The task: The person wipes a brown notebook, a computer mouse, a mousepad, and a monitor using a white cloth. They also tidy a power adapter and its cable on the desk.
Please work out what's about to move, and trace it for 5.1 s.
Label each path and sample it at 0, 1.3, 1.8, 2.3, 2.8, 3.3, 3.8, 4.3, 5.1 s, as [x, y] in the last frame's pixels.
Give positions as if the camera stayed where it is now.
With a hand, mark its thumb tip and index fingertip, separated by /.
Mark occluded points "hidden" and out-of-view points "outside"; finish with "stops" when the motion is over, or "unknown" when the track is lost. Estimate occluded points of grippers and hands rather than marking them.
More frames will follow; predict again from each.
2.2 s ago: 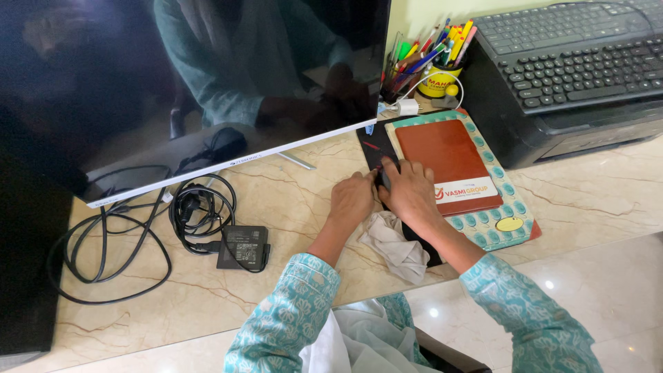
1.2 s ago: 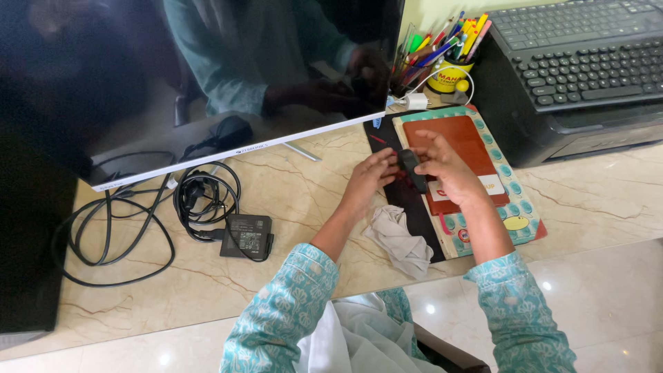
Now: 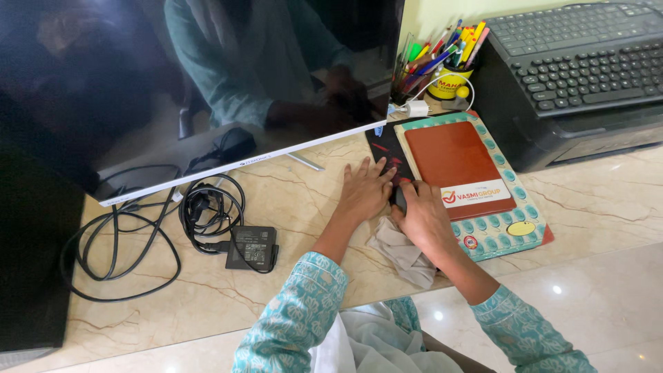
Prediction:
grey computer mouse: [401, 198] [464, 175] stops
stack of brown notebook and teal board: [462, 174] [465, 187] [464, 185] [465, 185] [461, 182] [457, 190] stops
white cloth: [402, 254] [402, 254] [402, 254] [402, 254] [402, 254] [402, 254] [348, 265] [230, 262] [257, 222]
black power adapter with coiled cable: [237, 236] [237, 236] [237, 236] [237, 236] [237, 236] [237, 236] [249, 235] [246, 237] [258, 250]
left hand: [389, 185]/[392, 169] [427, 213]/[416, 177] [437, 215]/[419, 174] [448, 221]/[420, 175] [450, 227]/[422, 179] [389, 235]/[384, 198] [209, 209]/[179, 188] [216, 212]/[194, 193] [226, 218]/[210, 195]
right hand: [395, 209]/[404, 182] [491, 155]/[510, 143] [493, 165]/[505, 158] [489, 167]/[496, 162] [495, 162]/[499, 164] [470, 203]/[471, 201] [364, 259]/[345, 234] [246, 257]/[237, 235] [265, 217]/[263, 198]

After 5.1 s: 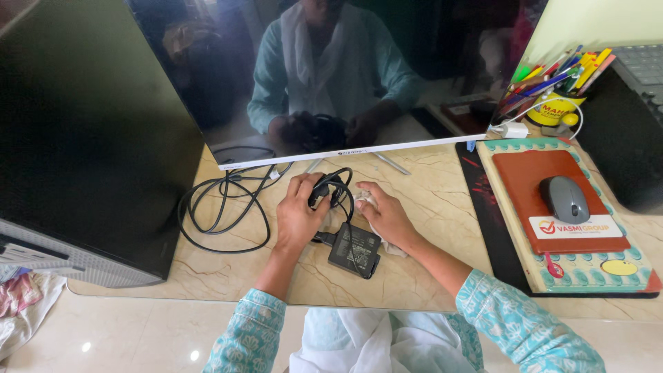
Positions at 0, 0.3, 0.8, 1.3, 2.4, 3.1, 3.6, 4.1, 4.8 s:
white cloth: [365, 201] [367, 199] [386, 228] [407, 261] [452, 192] stops
black power adapter with coiled cable: [347, 233] [349, 234] [348, 236] [368, 224] [396, 240] [397, 237] [412, 237] stops
left hand: [328, 197]/[320, 173] [330, 196]/[324, 176] [330, 195]/[322, 175] [345, 207]/[347, 190] [371, 233]/[385, 222] [371, 222]/[387, 204] [401, 203]/[421, 178] [396, 202]/[419, 182] [396, 197]/[418, 174]
right hand: [359, 203]/[359, 185] [361, 204]/[361, 187] [365, 295]/[356, 222] [395, 258]/[399, 221] [384, 178]/[381, 164] [424, 142]/[423, 142] [598, 84]/[600, 84] [596, 82]/[603, 85] [494, 209]/[493, 194]

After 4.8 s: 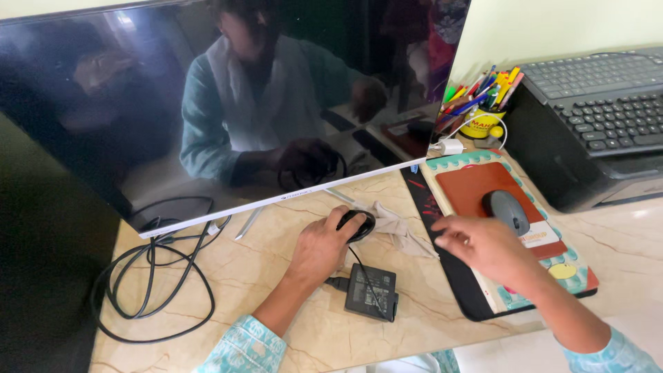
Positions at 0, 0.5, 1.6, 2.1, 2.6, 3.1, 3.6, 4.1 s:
white cloth: [398, 228] [382, 224] hidden [423, 294] stops
black power adapter with coiled cable: [369, 278] [361, 274] [375, 239] [368, 215] [371, 206] [373, 202] [374, 198] [370, 191]
left hand: [341, 241]/[360, 216] [339, 217]/[333, 192] [324, 206]/[322, 202] [316, 202]/[312, 195] [323, 210]/[311, 193] [333, 212]/[322, 193] [336, 208]/[338, 193] [327, 198]/[333, 184]
right hand: [439, 243]/[436, 226] [398, 239]/[387, 217] [399, 276]/[388, 229] [393, 240]/[380, 206] [397, 228]/[389, 198] [401, 222]/[410, 172] [394, 216]/[396, 186] [392, 205]/[388, 180]

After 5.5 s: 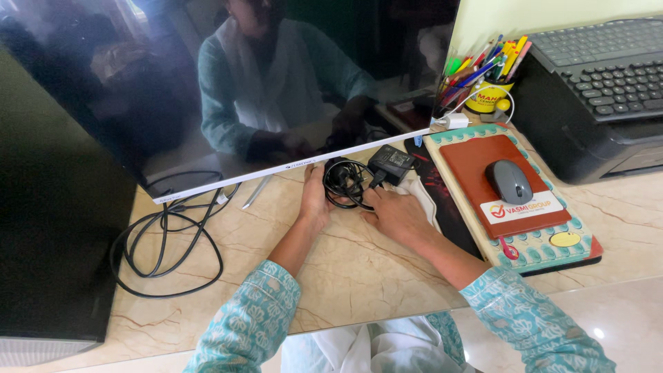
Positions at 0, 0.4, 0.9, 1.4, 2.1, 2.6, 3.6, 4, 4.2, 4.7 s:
black power adapter with coiled cable: [378, 170] [375, 171] [377, 173] [380, 172] [380, 162] [375, 161] [358, 161] [359, 157] [358, 158] hidden
left hand: [320, 164]/[319, 159] [315, 170]/[329, 171] [320, 173]/[334, 171] [324, 169]/[337, 161] [330, 160]/[329, 152] [322, 147]/[321, 142] [351, 172]/[322, 155] [349, 157]/[319, 146] [342, 154]/[326, 146] [325, 152]/[320, 141]
right hand: [363, 216]/[372, 202] [366, 221]/[371, 211] [365, 220]/[365, 210] [376, 212]/[376, 209] [370, 201]/[363, 185] [389, 178]/[397, 159] [374, 183]/[378, 159] [360, 177]/[371, 152] [365, 171]/[370, 157] [365, 168]/[365, 152]

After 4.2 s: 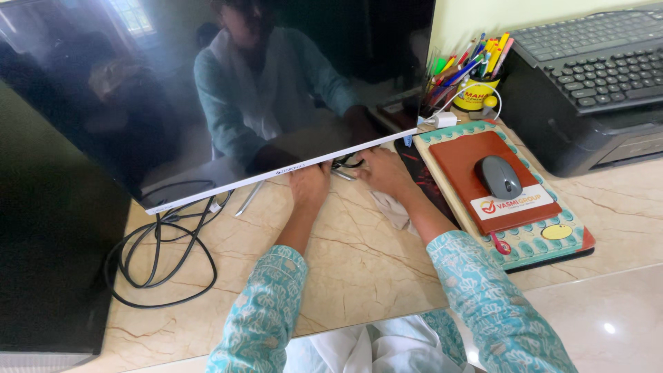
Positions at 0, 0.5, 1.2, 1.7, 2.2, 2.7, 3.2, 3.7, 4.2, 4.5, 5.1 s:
white cloth: [392, 209] [392, 209] [383, 196] [359, 202] [306, 258] [122, 320] outside outside [19, 339] [54, 319] [68, 313]
long loose black cable: [162, 255] [162, 255] [162, 255] [162, 255] [162, 255] [161, 247] [157, 244] [158, 247] [163, 223] [152, 196] [148, 198]
left hand: [332, 158]/[316, 150] [316, 156]/[310, 146] [350, 166]/[332, 154] [358, 176]/[332, 155] [232, 255]/[202, 230] [215, 278]/[157, 248] [210, 275]/[170, 246] [209, 276]/[187, 264] [208, 246]/[205, 239] [181, 222]/[184, 210] [180, 225]/[179, 212]
right hand: [356, 174]/[360, 160] [356, 171]/[355, 155] [362, 164]/[366, 154] [378, 219]/[376, 179] [356, 217]/[363, 191] [278, 219]/[282, 191] [241, 322]/[229, 288] [230, 245]/[218, 227] [232, 256]/[214, 241] [232, 256]/[215, 241] [223, 261]/[209, 243]

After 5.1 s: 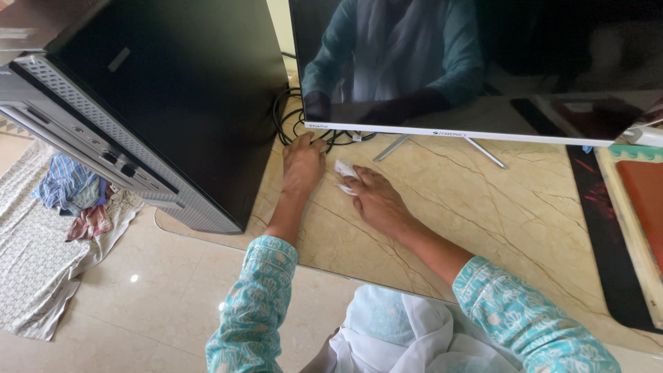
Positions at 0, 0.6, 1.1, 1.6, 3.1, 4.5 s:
white cloth: [346, 175] [355, 166] [320, 159] hidden hidden [614, 246]
long loose black cable: [302, 122] [304, 122] [299, 124] [305, 141] stops
left hand: [322, 155]/[324, 143] [305, 139]/[301, 124] [296, 138]/[288, 119] [302, 191]/[282, 172] [604, 206]/[587, 174] [557, 186]/[558, 176]
right hand: [355, 198]/[347, 178] [361, 186]/[356, 166] [317, 185]/[317, 161] [298, 241]/[289, 210] [579, 203]/[582, 184] [611, 260]/[625, 237]

